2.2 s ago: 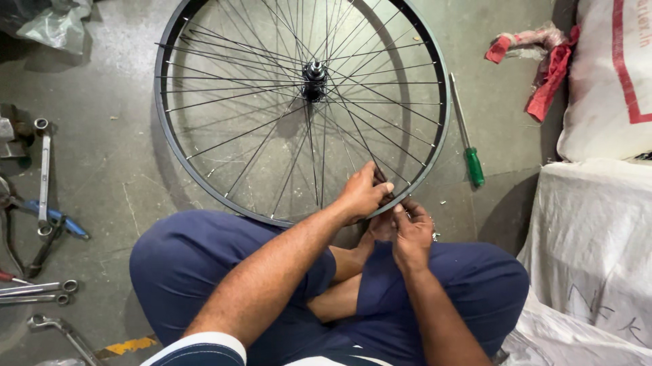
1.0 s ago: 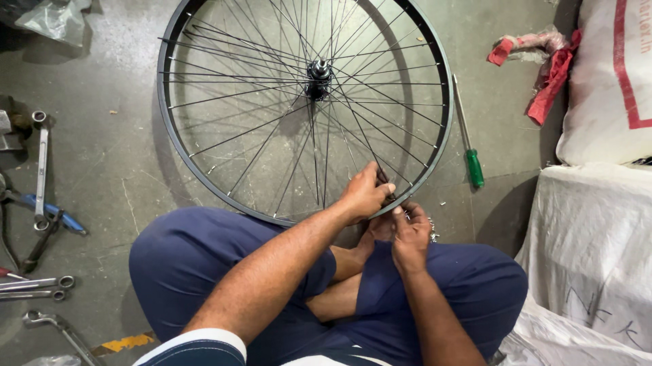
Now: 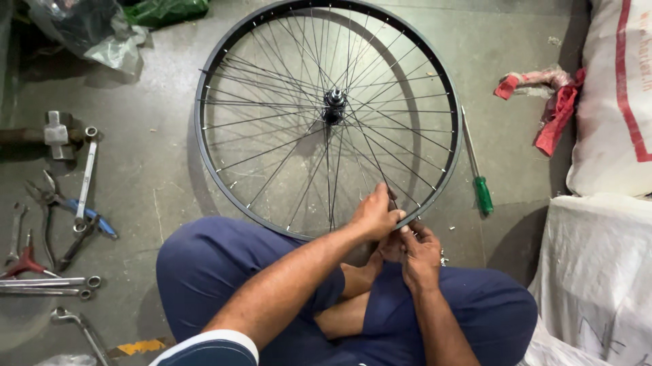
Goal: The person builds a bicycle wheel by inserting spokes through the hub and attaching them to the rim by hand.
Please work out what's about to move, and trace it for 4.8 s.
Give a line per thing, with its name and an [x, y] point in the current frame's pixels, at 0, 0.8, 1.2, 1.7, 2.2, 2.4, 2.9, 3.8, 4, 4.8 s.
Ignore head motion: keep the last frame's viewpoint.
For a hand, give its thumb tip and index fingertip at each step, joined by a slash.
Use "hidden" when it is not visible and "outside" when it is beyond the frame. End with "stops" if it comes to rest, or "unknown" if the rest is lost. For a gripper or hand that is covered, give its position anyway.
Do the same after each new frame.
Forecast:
black spoked bicycle wheel: [331, 114] [329, 113] [326, 115] [331, 123] [331, 124] [332, 124] [343, 126] stops
handful of silver spoke nipples: [415, 238] [408, 240] [403, 244] [406, 233] [406, 236] [407, 238] [425, 236] hidden hidden hidden
left hand: [403, 214]/[391, 196] [396, 193]/[391, 179] [398, 220]/[404, 208] [403, 221]/[410, 209] [398, 223]/[405, 212] [400, 223]/[412, 212] [359, 134]/[363, 132] [344, 142]/[335, 133] [351, 150]/[345, 145] [316, 161]/[307, 147]
right hand: [404, 226]/[404, 220] [419, 218]/[406, 221] [409, 220]/[401, 227] [409, 223]/[402, 229] [410, 222]/[404, 228] [412, 222]/[405, 228] [430, 214]/[425, 220] [425, 215]/[421, 223] [425, 215]/[421, 221] [416, 214]/[415, 217]

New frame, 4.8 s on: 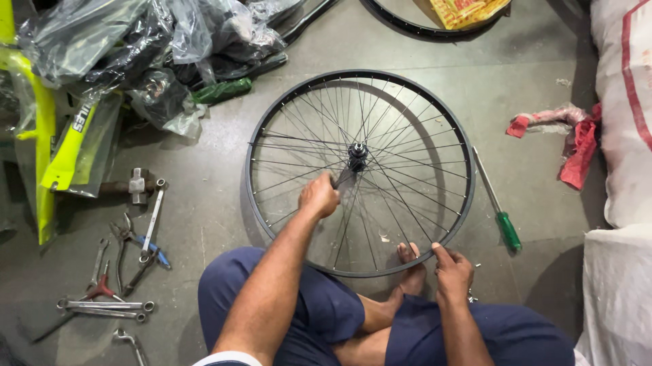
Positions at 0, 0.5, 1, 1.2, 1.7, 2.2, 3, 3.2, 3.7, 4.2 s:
black spoked bicycle wheel: [359, 167] [356, 165] [356, 165] [357, 165] [359, 166] [358, 161] [352, 150] stops
left hand: [336, 195]/[329, 183] [388, 139]/[384, 136] [354, 227]/[358, 226] [357, 207]/[343, 192] [329, 202]/[317, 177] [398, 225]/[394, 223] [415, 230]/[400, 223] stops
right hand: [436, 244]/[437, 249] [436, 242]/[435, 248] [434, 241]/[435, 245] [434, 242]/[435, 246] [436, 243]/[436, 249] [437, 239]/[436, 244] [439, 255]/[439, 255] [436, 255]/[434, 252] [425, 254]/[428, 249] [421, 255]/[423, 250]

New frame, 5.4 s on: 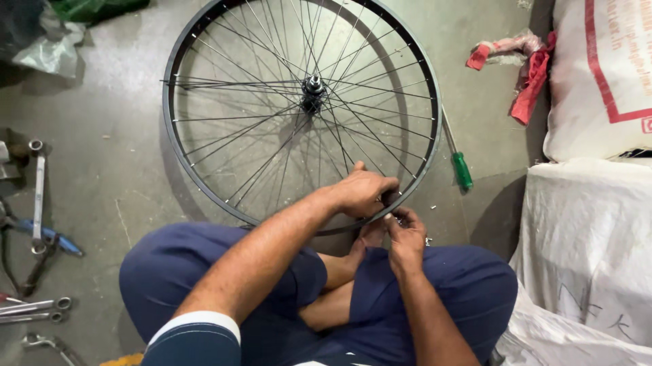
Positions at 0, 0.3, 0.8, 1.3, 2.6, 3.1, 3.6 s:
left hand: [384, 213]/[390, 196] [385, 207]/[397, 194] [384, 205]/[394, 196] [385, 205]/[396, 198] [388, 204]/[400, 195] stops
right hand: [386, 216]/[389, 210] [389, 218]/[394, 211] [390, 217]/[394, 212] [390, 218]/[396, 212] [402, 218]/[404, 211] [401, 215]/[404, 212] [401, 212]/[403, 209]

